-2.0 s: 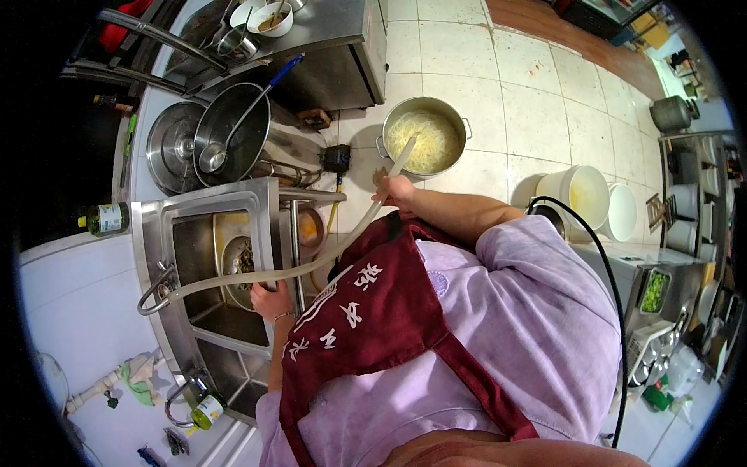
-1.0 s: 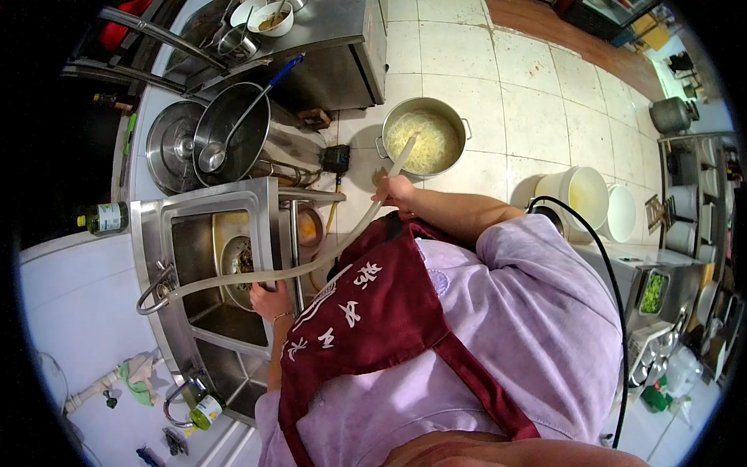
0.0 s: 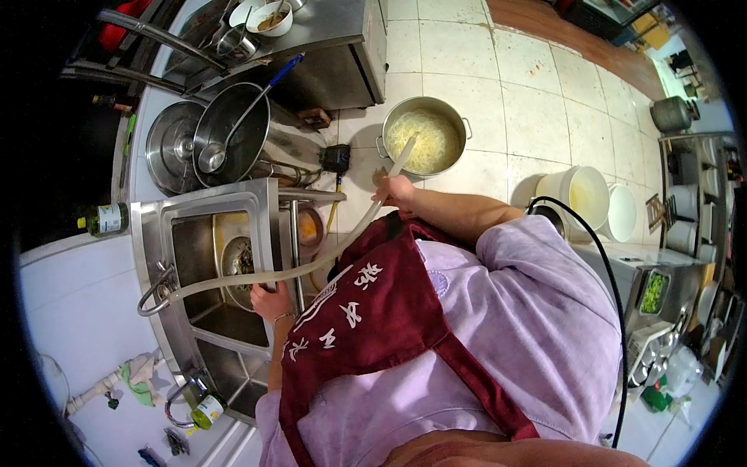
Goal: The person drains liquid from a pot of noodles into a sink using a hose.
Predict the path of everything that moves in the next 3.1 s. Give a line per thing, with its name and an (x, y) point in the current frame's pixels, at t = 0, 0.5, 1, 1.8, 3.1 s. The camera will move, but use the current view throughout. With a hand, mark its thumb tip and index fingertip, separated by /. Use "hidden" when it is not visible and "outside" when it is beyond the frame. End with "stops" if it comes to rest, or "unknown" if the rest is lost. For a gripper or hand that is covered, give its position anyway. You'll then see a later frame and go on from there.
translucent rubber hose: (323, 260) (323, 261) (322, 260) (358, 219) (402, 169)
left hand: (278, 279)/(257, 282) (278, 278)/(256, 282) (280, 277)/(260, 281) (354, 204)/(349, 180) (393, 187)/(392, 170)
right hand: (383, 181)/(379, 186) (381, 180)/(379, 185) (382, 180)/(377, 184) (380, 170)/(375, 178) (510, 296)/(509, 301)

